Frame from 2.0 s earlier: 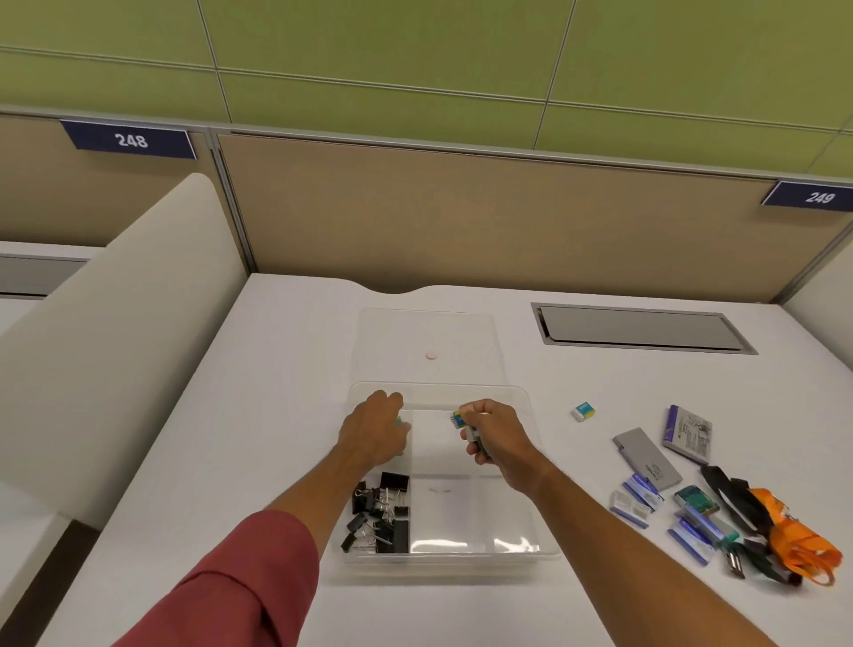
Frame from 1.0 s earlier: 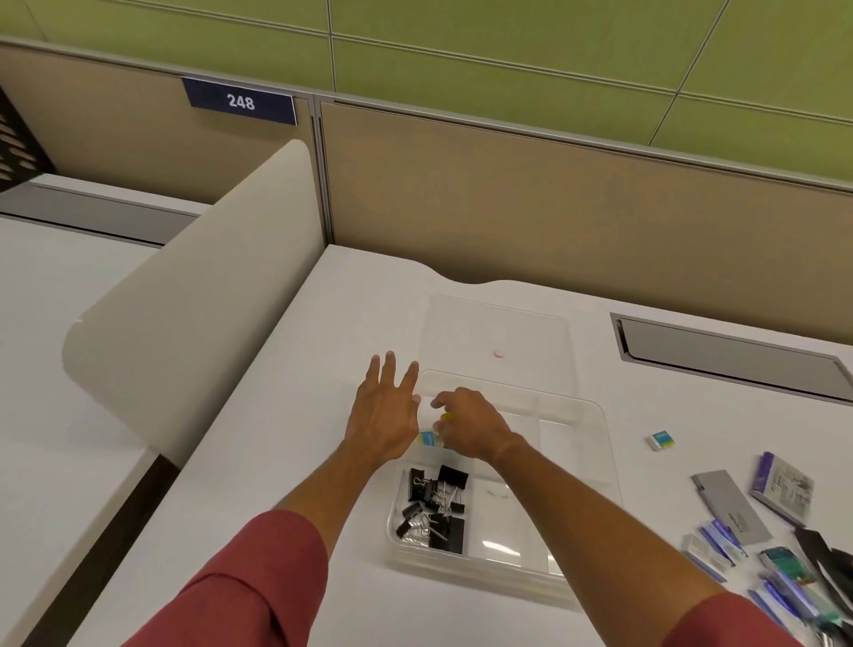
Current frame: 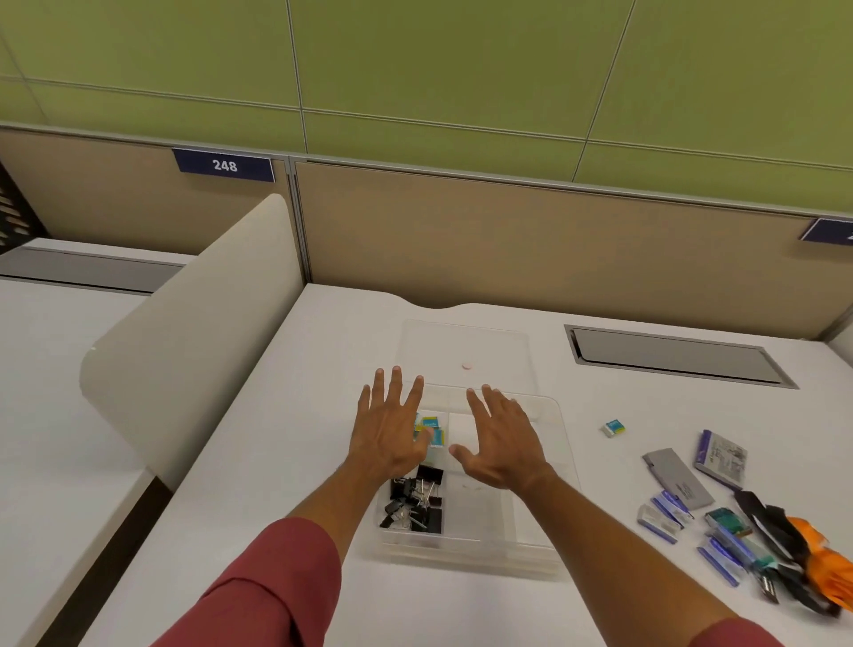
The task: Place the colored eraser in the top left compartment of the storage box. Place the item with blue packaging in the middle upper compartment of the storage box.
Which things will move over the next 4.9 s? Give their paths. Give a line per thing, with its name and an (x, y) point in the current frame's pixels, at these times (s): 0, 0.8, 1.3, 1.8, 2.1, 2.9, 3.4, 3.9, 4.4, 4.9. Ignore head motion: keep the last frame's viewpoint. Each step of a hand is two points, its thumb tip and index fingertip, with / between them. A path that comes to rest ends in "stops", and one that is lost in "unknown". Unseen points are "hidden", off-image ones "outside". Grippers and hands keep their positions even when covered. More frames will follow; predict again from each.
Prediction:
single colored eraser: (612, 428) (612, 428) (612, 428) (612, 428) (603, 425) (571, 412) (453, 429) (441, 436) hidden hidden
left hand: (432, 427)/(417, 372) (538, 445)/(517, 388) (568, 447)/(543, 393) (568, 444)/(542, 394) (568, 445)/(540, 394) (512, 441)/(487, 384) (431, 458)/(408, 398) (431, 453)/(413, 392) (512, 482)/(499, 415) (616, 530)/(603, 453)
right hand: (451, 441)/(473, 387) (564, 454)/(591, 408) (592, 442)/(614, 405) (591, 452)/(605, 419) (617, 447)/(604, 439) (565, 416)/(564, 399) (451, 436)/(448, 417) (454, 442)/(468, 401) (539, 489)/(568, 444) (650, 546)/(689, 505)

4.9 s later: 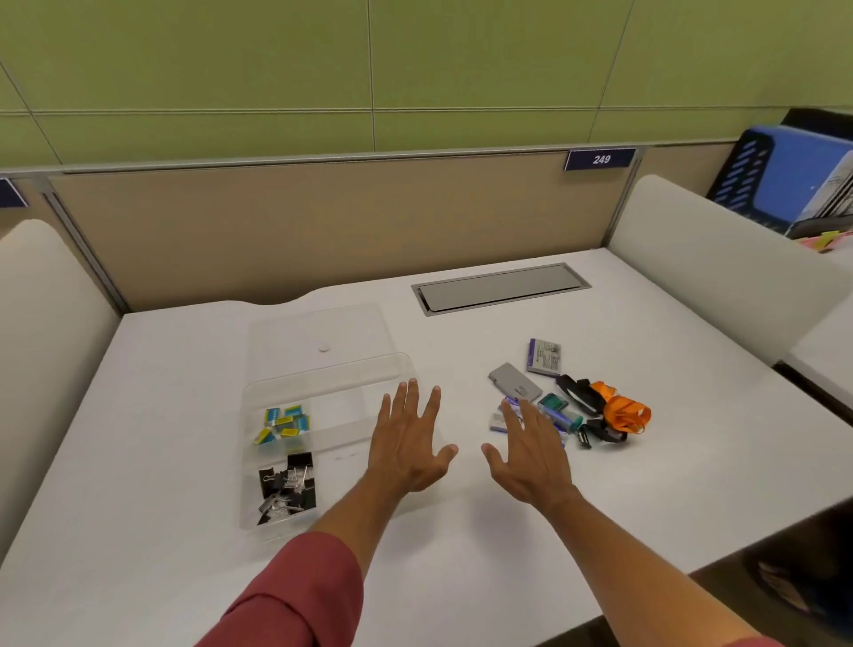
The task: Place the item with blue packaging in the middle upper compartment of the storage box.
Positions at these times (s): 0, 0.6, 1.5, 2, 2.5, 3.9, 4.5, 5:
small blue-and-white packets: (504, 416) (504, 416) (518, 412) (517, 408) (521, 406) (519, 413) (442, 415) (359, 414)
small blue packets: (556, 419) (556, 419) (557, 423) (559, 431) (553, 431) (541, 407) (476, 401) (414, 403)
left hand: (458, 440)/(436, 382) (529, 439)/(502, 389) (530, 435)/(502, 398) (529, 440)/(508, 419) (515, 430)/(503, 417) (531, 416)/(507, 423) (455, 418)/(432, 419) (368, 414)/(348, 414)
right hand: (488, 442)/(511, 398) (545, 439)/(559, 402) (564, 405)/(555, 391) (574, 411)/(567, 410) (555, 428)/(556, 414) (532, 415)/(528, 403) (462, 404)/(465, 396) (405, 407)/(409, 401)

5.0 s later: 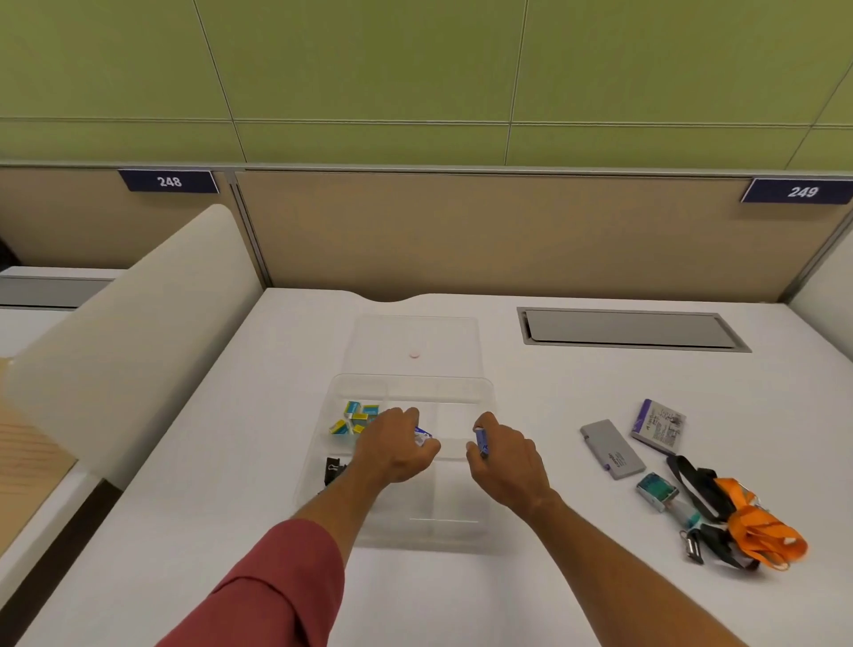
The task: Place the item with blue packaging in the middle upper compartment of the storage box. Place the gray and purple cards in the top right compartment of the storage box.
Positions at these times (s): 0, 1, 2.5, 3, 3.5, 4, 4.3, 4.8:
small blue-and-white packets: (422, 435) (425, 421) (392, 421) stops
small blue packets: (481, 440) (475, 431) (411, 415) (417, 421) stops
left hand: (433, 437)/(414, 430) (426, 428)/(430, 402) (379, 399)/(373, 368) (411, 415)/(400, 368) (485, 446)/(474, 389) (564, 459)/(547, 399) (614, 471)/(588, 408) (637, 467)/(604, 406)
right hand: (471, 440)/(478, 435) (459, 425)/(468, 417) (398, 419)/(405, 386) (427, 423)/(452, 383) (512, 453)/(548, 417) (592, 456)/(628, 422) (631, 454)/(664, 422) (656, 442)/(681, 413)

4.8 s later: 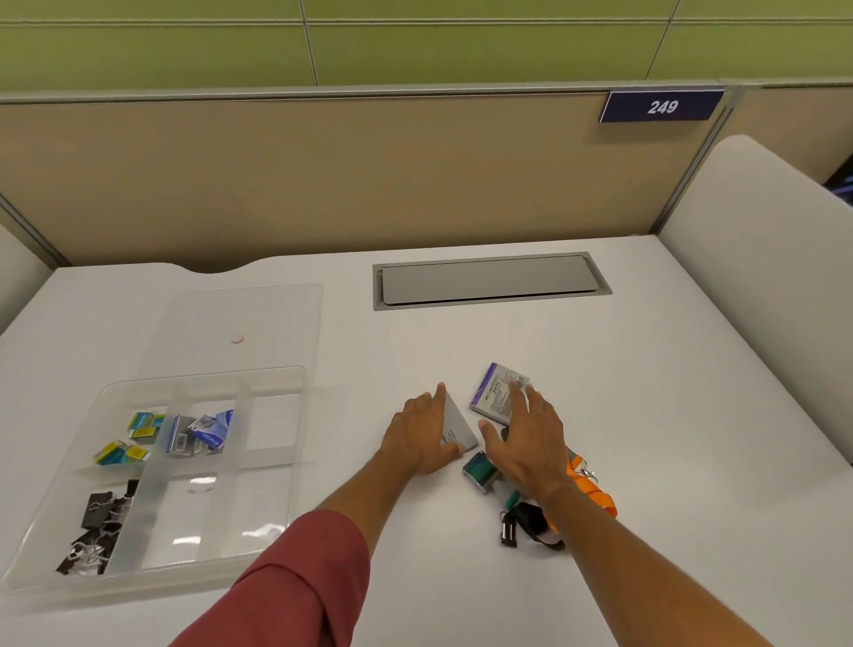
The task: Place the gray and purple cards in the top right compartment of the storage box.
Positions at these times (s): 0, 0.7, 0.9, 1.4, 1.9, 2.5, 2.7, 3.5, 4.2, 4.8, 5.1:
gray card: (456, 424) (429, 409) (424, 409) (391, 394) (323, 400) (249, 395) (264, 410) (269, 426) hidden hidden hidden
purple-striped card pack: (498, 392) (488, 394) (486, 393) (471, 388) (405, 379) (368, 382) (367, 382) (311, 351) (272, 417) (262, 419) (269, 420)
left hand: (465, 447)/(439, 380) (423, 396)/(423, 367) (418, 397)/(415, 370) (372, 392)/(367, 364) (305, 387)/(304, 374) (230, 378)/(229, 369) (250, 391)/(255, 380) (254, 386)/(241, 351) (217, 397)/(190, 346) (230, 408)/(204, 354) (257, 424)/(236, 361)
right hand: (484, 418)/(515, 380) (476, 410)/(506, 364) (476, 414)/(503, 370) (485, 375)/(481, 365) (423, 365)/(418, 360) (388, 372)/(382, 363) (384, 370)/(381, 360) (323, 337)/(323, 328) (262, 392)/(271, 387) (248, 413)/(272, 367) (273, 434)/(316, 377)

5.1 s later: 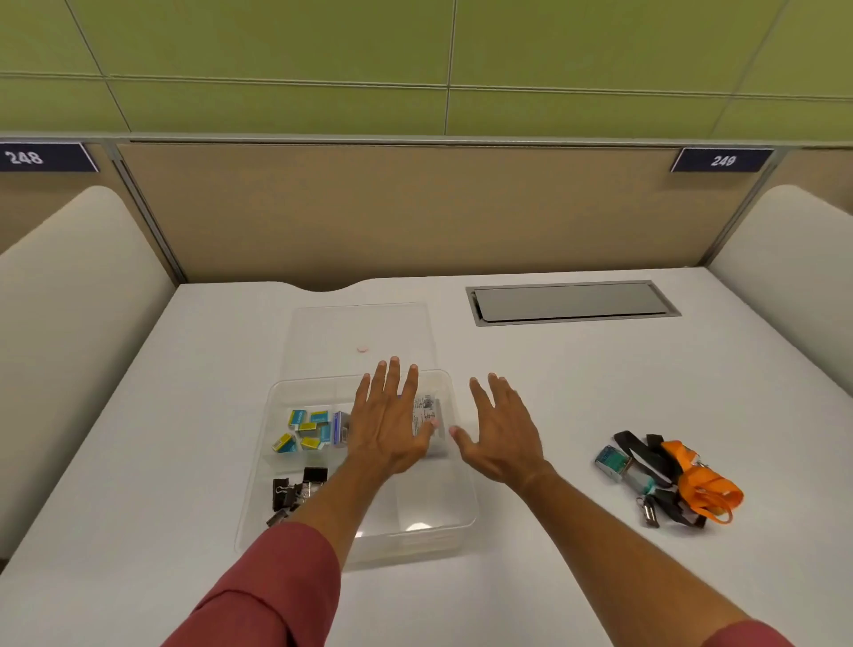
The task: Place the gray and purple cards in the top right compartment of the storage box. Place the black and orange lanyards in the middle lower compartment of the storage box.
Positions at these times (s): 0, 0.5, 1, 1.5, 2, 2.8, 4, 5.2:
black lanyard: (656, 474) (656, 474) (656, 474) (656, 474) (656, 474) (677, 484) (626, 430) (360, 471)
orange lanyard: (705, 487) (705, 487) (705, 487) (703, 467) (724, 474) (761, 472) (670, 388) (436, 414)
left hand: (436, 415)/(410, 360) (534, 467)/(513, 404) (613, 493)/(589, 428) (642, 501)/(616, 438) (661, 495)/(634, 437) (686, 508)/(678, 500) (644, 409)/(642, 394) (363, 457)/(360, 447)
right hand: (451, 424)/(477, 376) (556, 473)/(592, 430) (674, 497)/(697, 458) (700, 485)/(703, 455) (729, 474)/(736, 489) (768, 464)/(759, 459) (668, 375)/(661, 367) (441, 400)/(444, 384)

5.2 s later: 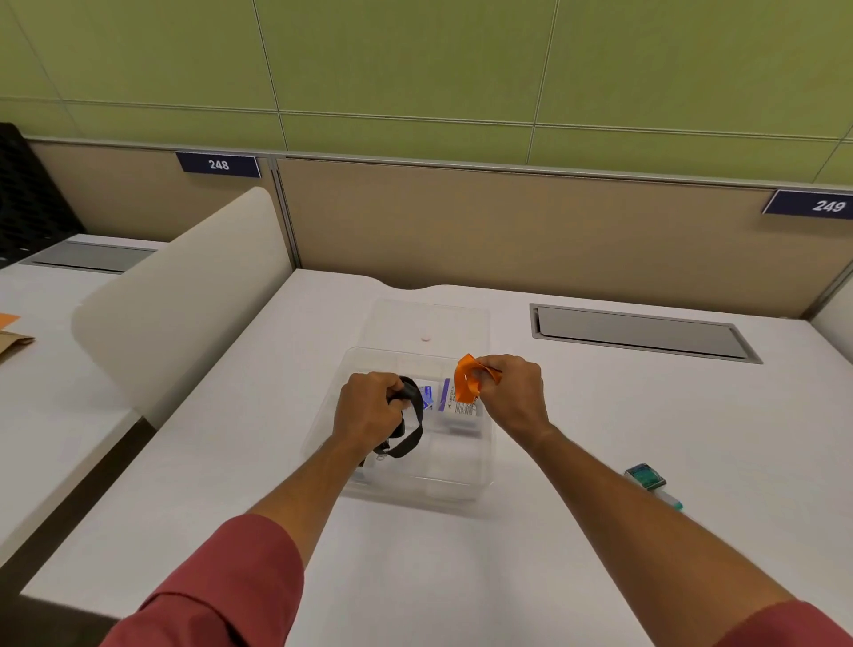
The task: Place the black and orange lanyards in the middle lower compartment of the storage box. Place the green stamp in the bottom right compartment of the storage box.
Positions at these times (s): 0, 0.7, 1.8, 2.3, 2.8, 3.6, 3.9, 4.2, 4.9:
black lanyard: (401, 418) (402, 447) (395, 445) (395, 445) (395, 445) (395, 445) (395, 445) (395, 445) hidden
orange lanyard: (468, 379) (412, 391) (389, 438) (408, 438) stops
green stamp: (652, 484) (652, 484) (652, 484) (652, 484) (652, 484) (637, 476) (633, 474) (622, 451) (508, 412)
left hand: (405, 404)/(404, 395) (389, 425)/(385, 404) (374, 429)/(364, 388) (423, 433)/(409, 378) (515, 449)/(498, 387) (585, 480)/(564, 415) (578, 481)/(556, 415) (574, 470)/(548, 404) (466, 432)/(447, 372)
right hand: (475, 369)/(481, 360) (413, 380)/(418, 374) (387, 444)/(394, 417) (438, 439)/(459, 392) (523, 450)/(552, 401) (633, 481)/(656, 466) (637, 479)/(647, 475) (622, 456)/(635, 454) (492, 413)/(512, 410)

